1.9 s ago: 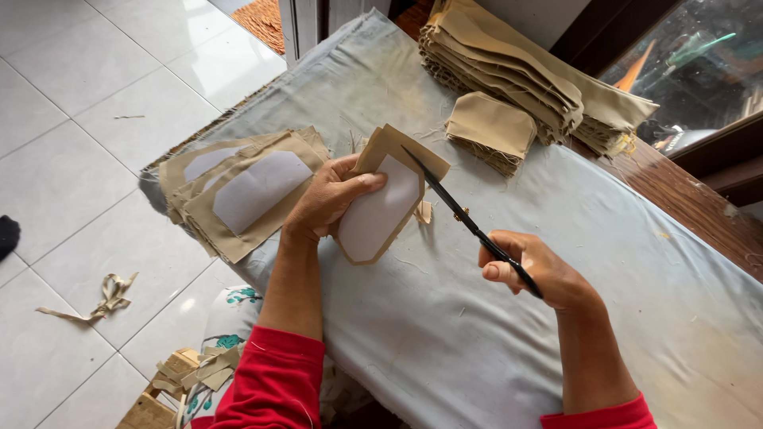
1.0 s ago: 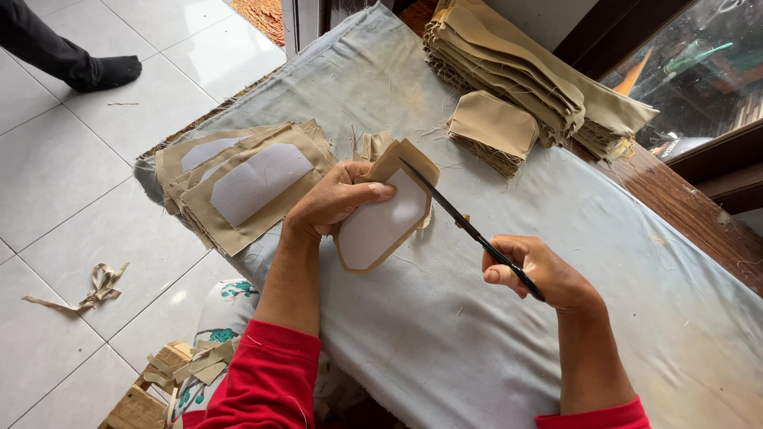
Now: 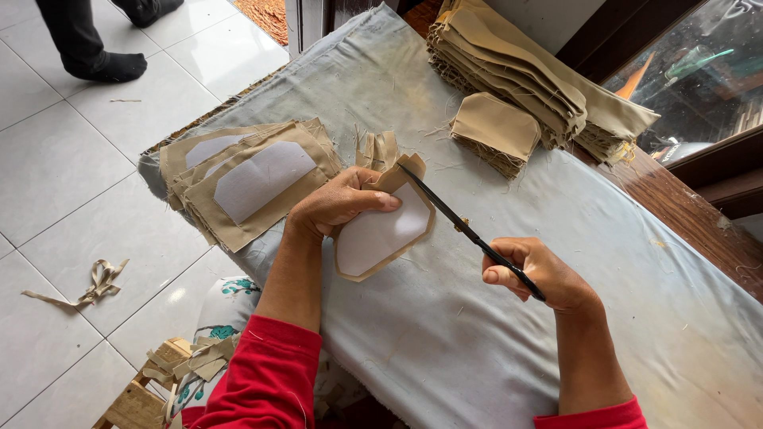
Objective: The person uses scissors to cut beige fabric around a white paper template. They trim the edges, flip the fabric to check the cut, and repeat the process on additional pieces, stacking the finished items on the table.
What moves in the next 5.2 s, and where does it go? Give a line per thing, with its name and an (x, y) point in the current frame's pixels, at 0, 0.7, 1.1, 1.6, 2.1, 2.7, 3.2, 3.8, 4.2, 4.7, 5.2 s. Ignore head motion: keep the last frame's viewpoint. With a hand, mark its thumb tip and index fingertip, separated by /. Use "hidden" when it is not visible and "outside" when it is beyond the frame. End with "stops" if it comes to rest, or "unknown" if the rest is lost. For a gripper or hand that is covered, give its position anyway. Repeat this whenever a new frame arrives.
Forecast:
black tailor's scissors: (465, 229) (487, 215) (480, 221) (480, 221) (480, 221) (480, 221) (480, 221) (481, 219) (470, 303) (481, 386) (484, 396)
beige fabric piece with white template: (383, 223) (395, 171) (402, 171) (395, 143) (393, 191) (211, 386) (212, 266) (337, 179) (341, 176) (440, 212) (450, 220)
bunch of beige fabric scraps: (377, 149) (377, 149) (377, 149) (377, 149) (368, 152) (359, 155) outside hidden hidden hidden hidden
left hand: (398, 209)/(396, 207) (371, 144)/(375, 154) (387, 149)/(393, 150) (396, 161)/(399, 163) (408, 227)/(409, 221) outside/(240, 427) (247, 300)/(253, 297) (352, 196)/(352, 198) (360, 202)/(353, 198) (441, 236)/(447, 226) (456, 241)/(460, 237)
right hand: (480, 277)/(496, 279) (493, 261)/(506, 252) (457, 183)/(451, 165) (465, 176)/(467, 165) (492, 269)/(507, 250) (376, 161)/(387, 139) (407, 302)/(405, 269) (497, 275)/(509, 253) (479, 369)/(477, 371) outside outside

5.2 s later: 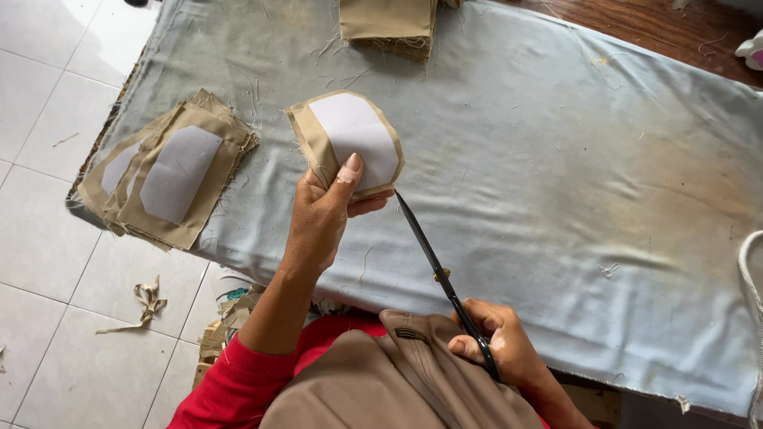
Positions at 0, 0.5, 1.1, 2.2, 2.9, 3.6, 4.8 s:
black tailor's scissors: (444, 279) (441, 282) (426, 285) (429, 282) (430, 151) (396, 262) (401, 263)
beige fabric piece with white template: (348, 142) (347, 153) (314, 160) (309, 169) (339, 210) (263, 178) (246, 183)
left hand: (357, 161)/(370, 152) (355, 170)/(368, 161) (324, 183)/(329, 160) (317, 195)/(320, 170) (363, 291)/(369, 219) (268, 178)/(303, 159) (262, 181)/(300, 163)
right hand: (448, 341)/(462, 338) (444, 336)/(457, 337) (439, 354)/(453, 339) (439, 337)/(450, 341) (392, 215)/(399, 220) (408, 319)/(424, 323) (413, 324)/(426, 325)

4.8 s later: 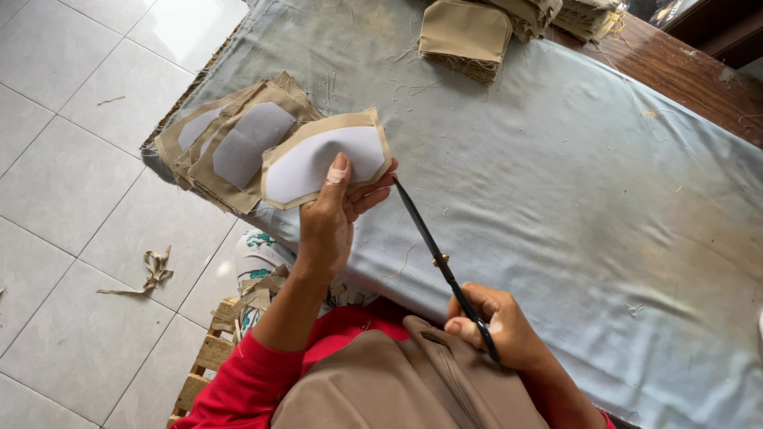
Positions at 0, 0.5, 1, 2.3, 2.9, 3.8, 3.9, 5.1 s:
black tailor's scissors: (442, 263) (446, 269) (462, 256) (497, 174) stops
beige fabric piece with white template: (325, 160) (327, 164) (331, 156) (396, 130) (388, 190) (380, 209) (374, 201) (365, 222)
left hand: (344, 160)/(373, 152) (350, 169)/(380, 177) (357, 164)/(379, 167) (398, 190)/(330, 115) (369, 178)/(366, 190) (336, 191)/(334, 198) (336, 176)/(339, 174) (373, 205)/(367, 200)
right hand: (446, 323)/(457, 327) (454, 328)/(469, 335) (464, 308)/(469, 319) (418, 141)/(441, 110) (386, 178)/(383, 156) (396, 184)/(392, 180) (390, 181)/(390, 174) (383, 194)/(388, 180)

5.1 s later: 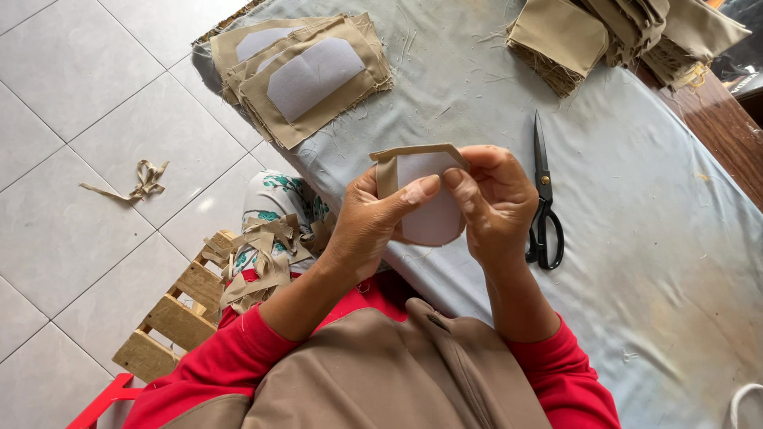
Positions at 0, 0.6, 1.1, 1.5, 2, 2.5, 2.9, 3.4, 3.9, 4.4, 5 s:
beige fabric piece with white template: (421, 194) (408, 200) (416, 198) (422, 174) (444, 200) (449, 224) (431, 200) (434, 195) (472, 180) (449, 205) (422, 182)
left hand: (439, 180)/(429, 172) (431, 171)/(425, 169) (432, 192)/(431, 188) (420, 158)/(406, 156) (436, 187)/(438, 182) (451, 203)/(447, 193) (416, 176)/(411, 177) (447, 220)/(453, 199) (484, 218)/(479, 205) (492, 230)/(484, 207) (405, 164)/(416, 167)
right hand: (450, 171)/(457, 159) (438, 180)/(435, 172) (450, 164)/(441, 173) (458, 170)/(456, 173) (459, 233)/(480, 240) (464, 240)/(466, 223) (454, 233)/(467, 216) (497, 221)/(496, 222) (529, 207)/(538, 210) (495, 209)/(513, 222) (484, 202)/(469, 169)

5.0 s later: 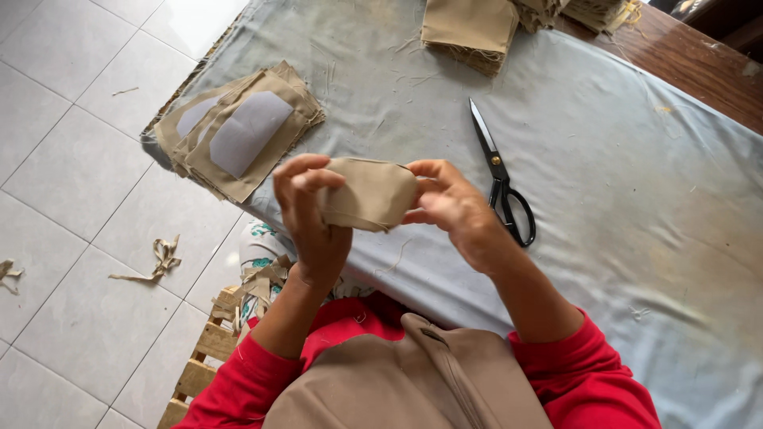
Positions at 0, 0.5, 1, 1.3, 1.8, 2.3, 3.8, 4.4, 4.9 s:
beige fabric piece with white template: (367, 193) (358, 198) (418, 209) (430, 188) (403, 194) (420, 213) (462, 9) stops
beige fabric piece with white template: (250, 132) (250, 132) (250, 132) (250, 132) (250, 132) (250, 132) (250, 132) (364, 189) (391, 175)
left hand: (332, 184)/(339, 185) (336, 159)/(312, 147) (373, 200)/(374, 210) (363, 197)/(361, 191) (361, 173)/(359, 185) (404, 206)/(399, 197) (291, 147)/(245, 105) (359, 175)/(360, 157) (360, 191)/(400, 182)
right hand: (423, 197)/(406, 169) (401, 204)/(398, 206) (421, 185)/(418, 185) (450, 162)/(445, 165) (431, 188)/(429, 170) (437, 186)/(443, 203) (503, 22)/(528, 18) (418, 175)/(418, 145) (430, 164)/(433, 168)

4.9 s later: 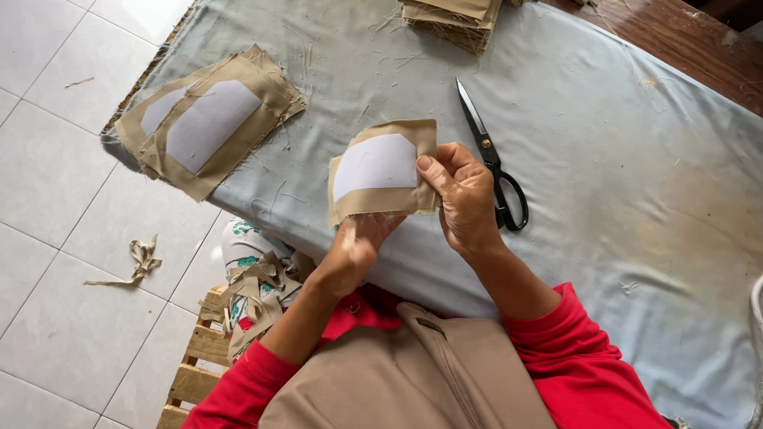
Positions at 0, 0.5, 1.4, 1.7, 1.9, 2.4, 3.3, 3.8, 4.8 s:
black tailor's scissors: (489, 151) (489, 151) (421, 217) (411, 237) (413, 233) (412, 239) (425, 234) (423, 235) (424, 245)
beige fabric piece with white template: (380, 169) (339, 156) (287, 150) (285, 147) (302, 163) (296, 178) (344, 188) (335, 185) (312, 170)
left hand: (349, 188)/(389, 175) (340, 173)/(355, 165) (335, 157)/(333, 146) (337, 154)/(331, 142) (363, 170)/(360, 164) (364, 179)/(365, 179) (396, 199)/(389, 187) (392, 198)/(390, 195) (360, 196)/(351, 175)
right hand: (420, 155)/(423, 159) (490, 219)/(512, 205) (428, 284)/(432, 278) (430, 319)/(420, 294) (428, 309)/(423, 291) (419, 304)/(432, 299) (428, 299)/(434, 297) (419, 290)/(434, 300) (423, 304)/(438, 310)

